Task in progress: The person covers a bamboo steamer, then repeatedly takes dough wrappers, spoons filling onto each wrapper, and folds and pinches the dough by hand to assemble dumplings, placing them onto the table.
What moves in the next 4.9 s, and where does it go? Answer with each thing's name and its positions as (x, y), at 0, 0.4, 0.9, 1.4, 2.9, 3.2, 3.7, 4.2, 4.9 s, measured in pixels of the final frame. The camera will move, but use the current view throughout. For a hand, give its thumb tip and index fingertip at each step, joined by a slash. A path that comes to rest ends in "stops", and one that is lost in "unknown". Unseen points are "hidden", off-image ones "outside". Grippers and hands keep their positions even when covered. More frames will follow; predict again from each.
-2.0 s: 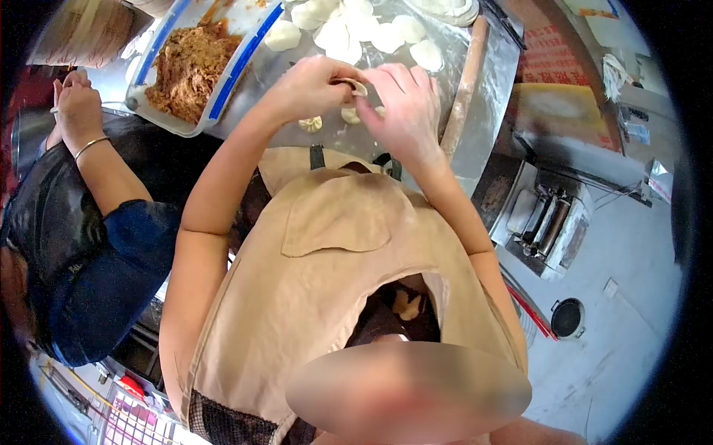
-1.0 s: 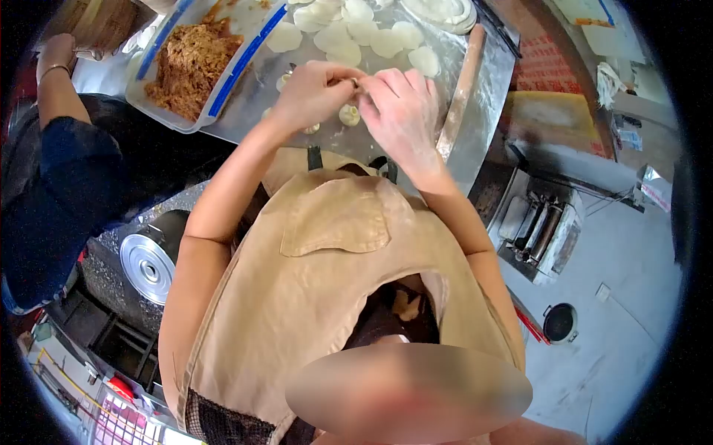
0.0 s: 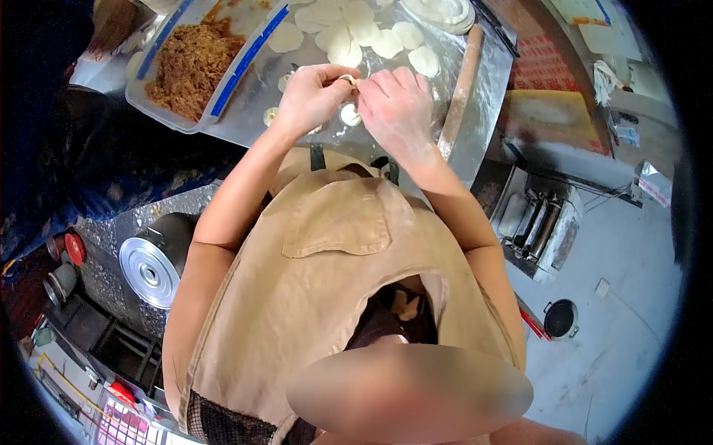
pleated dumpling: (349, 85) (341, 85) (336, 82) (337, 77) (355, 96) (382, 89) stops
dough wrapper / dumpling: (344, 53) (344, 53) (344, 53) (344, 53) (344, 53) (342, 49) (338, 46) (282, 23) (208, 112)
small metal spoon: (295, 68) (295, 68) (295, 68) (295, 68) (295, 68) hidden hidden hidden (194, 62)
left hand: (343, 83)/(355, 79) (318, 60)/(350, 68) (322, 52)/(348, 73) (327, 41)/(348, 67) (350, 61)/(364, 79) (332, 38)/(315, 31) (330, 43)/(321, 37) (284, 30)/(282, 22) (209, 123)/(207, 105)
right hand: (365, 93)/(368, 93) (349, 91)/(354, 91) (346, 85)/(349, 80) (355, 80)/(354, 78) (369, 94)/(373, 93) (388, 89)/(393, 87) (332, 87)/(335, 82) (361, 73)/(359, 67) (230, 50)/(223, 51)

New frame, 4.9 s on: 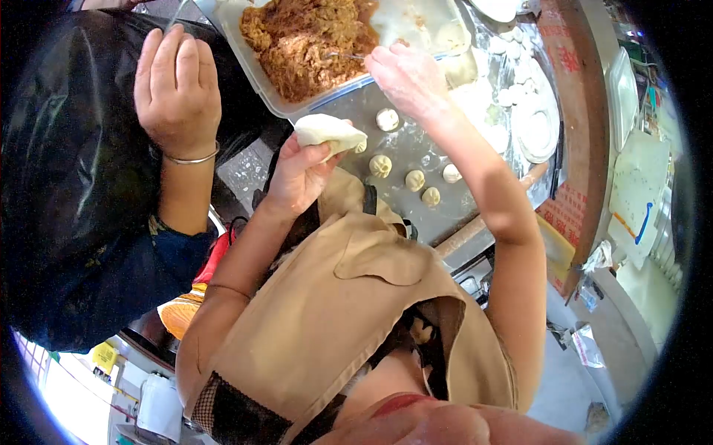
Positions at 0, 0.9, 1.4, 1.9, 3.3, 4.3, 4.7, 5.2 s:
dough wrapper / dumpling: (330, 132) (326, 137) (344, 114) (424, 105) (460, 172) (460, 183) (471, 189) (477, 193)
small metal spoon: (345, 56) (367, 67) (409, 66) (452, 139) hidden hidden hidden hidden
left hand: (325, 148)/(331, 121) (321, 138)/(336, 115) (323, 104)/(340, 88) (400, 81)/(430, 76) (468, 178)/(478, 161) (463, 180)/(466, 167) (474, 188)/(479, 176) (482, 186)/(483, 174)
right hand: (384, 71)/(377, 65) (389, 61)/(380, 61) (452, 80)/(440, 74) (450, 182)/(458, 169) (469, 185)/(470, 177) (479, 203)/(484, 202) (487, 205)/(491, 206) (490, 209)/(494, 207)

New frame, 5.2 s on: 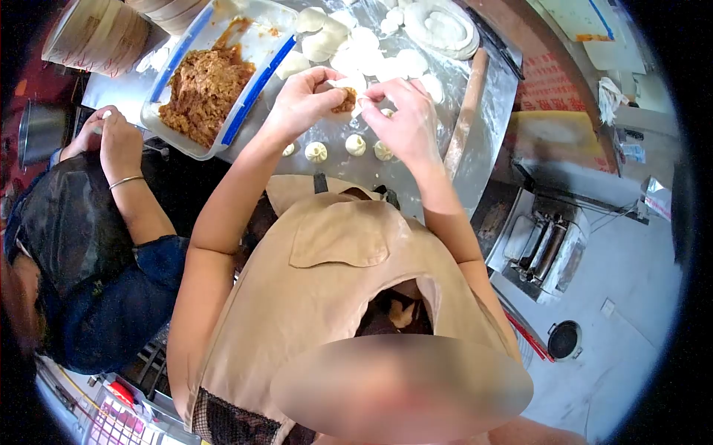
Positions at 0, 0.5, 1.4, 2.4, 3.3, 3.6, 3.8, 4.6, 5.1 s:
dough wrapper / dumpling: (344, 99) (345, 95) (340, 103) (333, 104) (336, 107) stops
left hand: (343, 90)/(345, 83) (346, 94)/(348, 84) (337, 97)/(338, 90) (333, 100)/(339, 85) (332, 102)/(343, 93) (330, 105)/(341, 99) (316, 88)/(340, 88) (315, 73)/(342, 100) (327, 64)/(351, 102)
right hand: (367, 101)/(371, 96) (365, 102)/(369, 101) (356, 109)/(358, 105) (354, 111)/(355, 107) (351, 116)/(351, 111) (349, 115)/(348, 111) (349, 111)/(349, 107) (342, 111)/(343, 108) (348, 114)/(343, 99)

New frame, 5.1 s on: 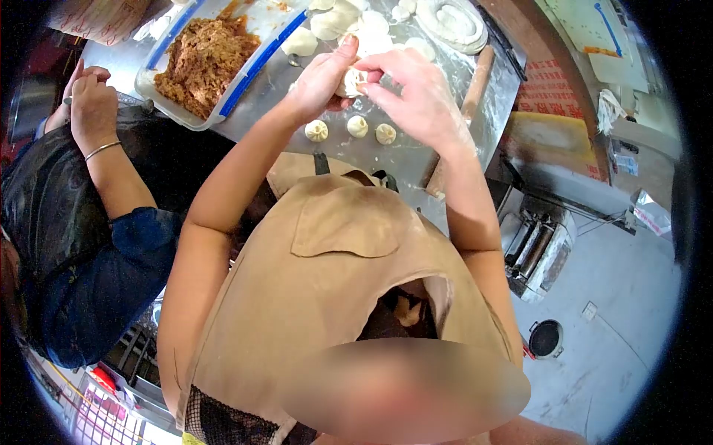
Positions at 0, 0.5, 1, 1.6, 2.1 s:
dough wrapper / dumpling: (354, 82) (356, 82) (362, 69) (386, 110) hidden
left hand: (351, 36)/(370, 77) (349, 39)/(373, 77) (341, 34)/(375, 56) (362, 81)/(356, 83) (354, 66)/(346, 61)
right hand: (370, 87)/(366, 72) (376, 85)/(373, 78) (373, 72)/(378, 70) (395, 112)/(399, 113) (388, 85)/(392, 85)

